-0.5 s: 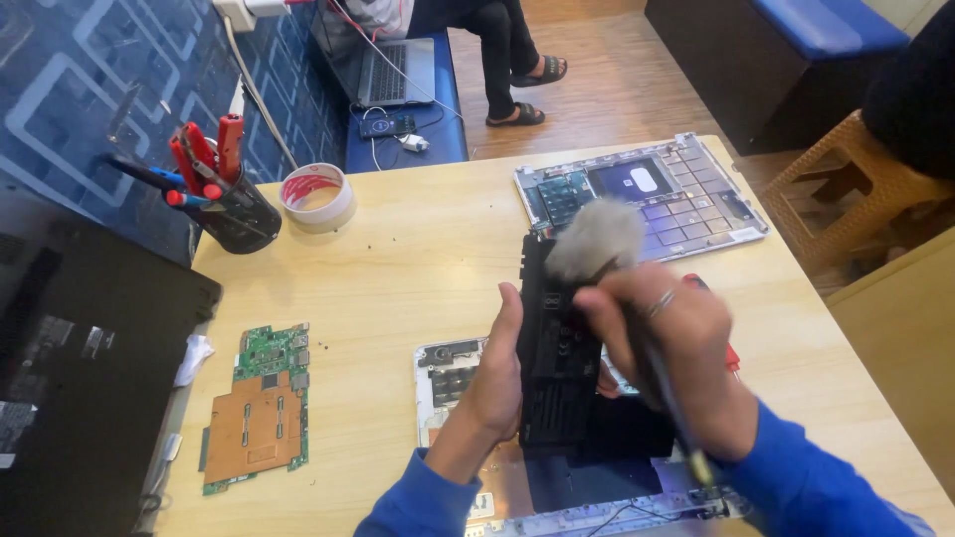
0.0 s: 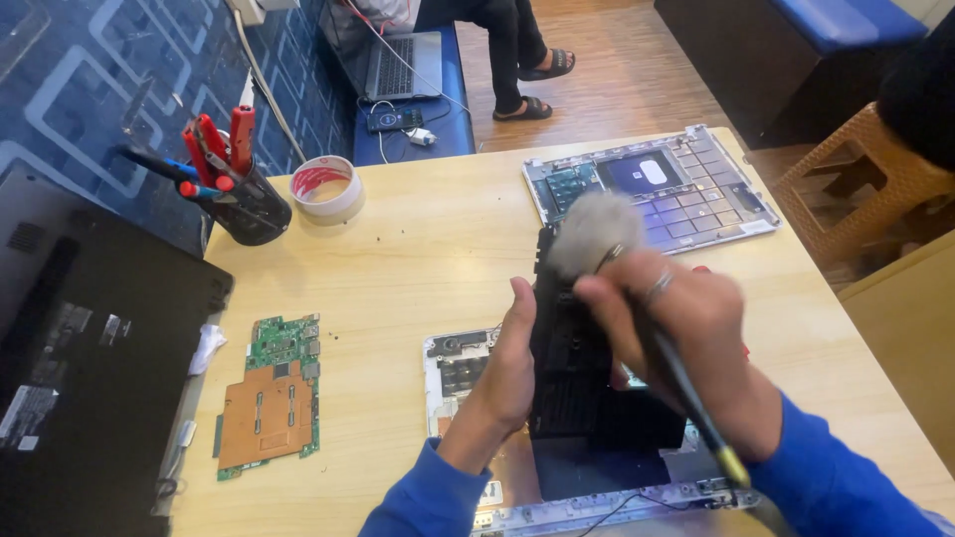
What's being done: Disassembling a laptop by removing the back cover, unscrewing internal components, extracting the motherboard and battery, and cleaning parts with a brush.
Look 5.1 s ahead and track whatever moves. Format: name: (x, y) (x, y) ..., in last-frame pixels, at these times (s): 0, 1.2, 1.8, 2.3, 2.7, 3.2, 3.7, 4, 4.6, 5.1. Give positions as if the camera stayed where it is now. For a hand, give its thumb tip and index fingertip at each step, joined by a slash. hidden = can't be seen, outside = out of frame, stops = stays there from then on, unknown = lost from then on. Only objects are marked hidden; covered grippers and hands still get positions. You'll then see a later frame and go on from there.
black L-shaped laptop battery: (571, 351) (567, 340) (555, 338) (561, 326) (561, 324) (558, 332) (561, 327) (567, 332) (548, 322) (531, 314)
fluffy brush with black handle: (649, 328) (643, 307) (622, 348) (602, 406) (610, 413) (664, 361) (629, 430) (665, 383) (633, 426) (619, 424)
left hand: (517, 277)/(618, 314) (512, 280)/(615, 317) (507, 273)/(591, 269) (510, 290)/(594, 290) (511, 283)/(582, 275) (539, 276)/(586, 273) (539, 275)/(597, 310) (548, 277)/(585, 271) (525, 267)/(555, 282) (502, 257)/(515, 292)
right hand: (583, 289)/(606, 295) (583, 257)/(612, 268) (572, 301)/(600, 312) (552, 362)/(572, 375) (557, 381)/(577, 385) (599, 315)/(610, 355) (561, 394)/(593, 401) (601, 327)/(617, 348) (566, 387)/(600, 404) (564, 374)/(595, 390)

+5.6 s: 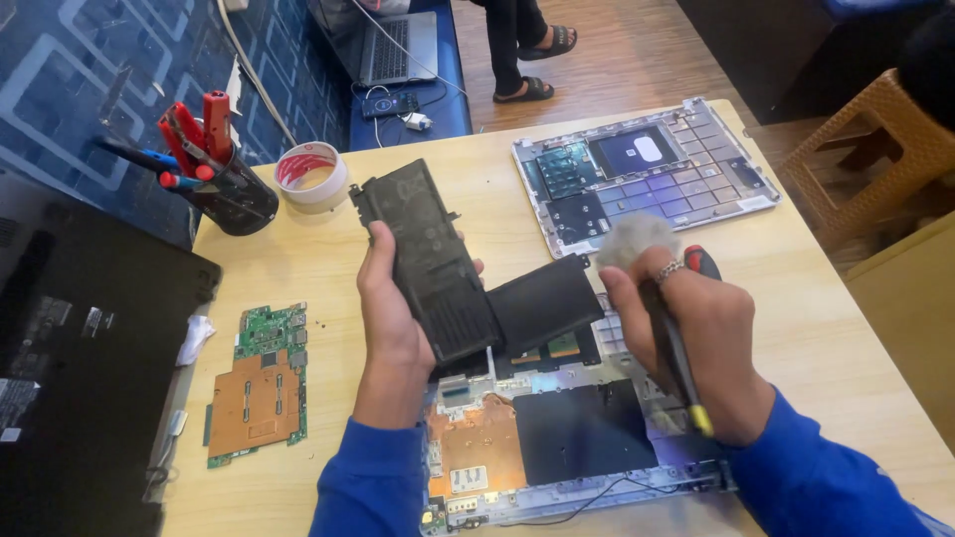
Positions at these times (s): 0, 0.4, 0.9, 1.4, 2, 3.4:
black L-shaped laptop battery: (442, 283) (474, 288) (495, 285) (518, 304) (512, 312) (534, 315)
fluffy brush with black handle: (664, 321) (672, 352) (601, 434) (624, 405) (595, 426) (647, 309)
left hand: (376, 220)/(431, 217) (428, 221)/(422, 199) (533, 262)/(457, 205) (500, 253)/(558, 222) (479, 244)/(577, 251) (460, 230)/(545, 223)
right hand: (607, 276)/(637, 292) (591, 317)/(636, 353) (536, 471)/(557, 399) (556, 375)/(578, 393) (523, 426)/(531, 420) (587, 318)/(572, 315)

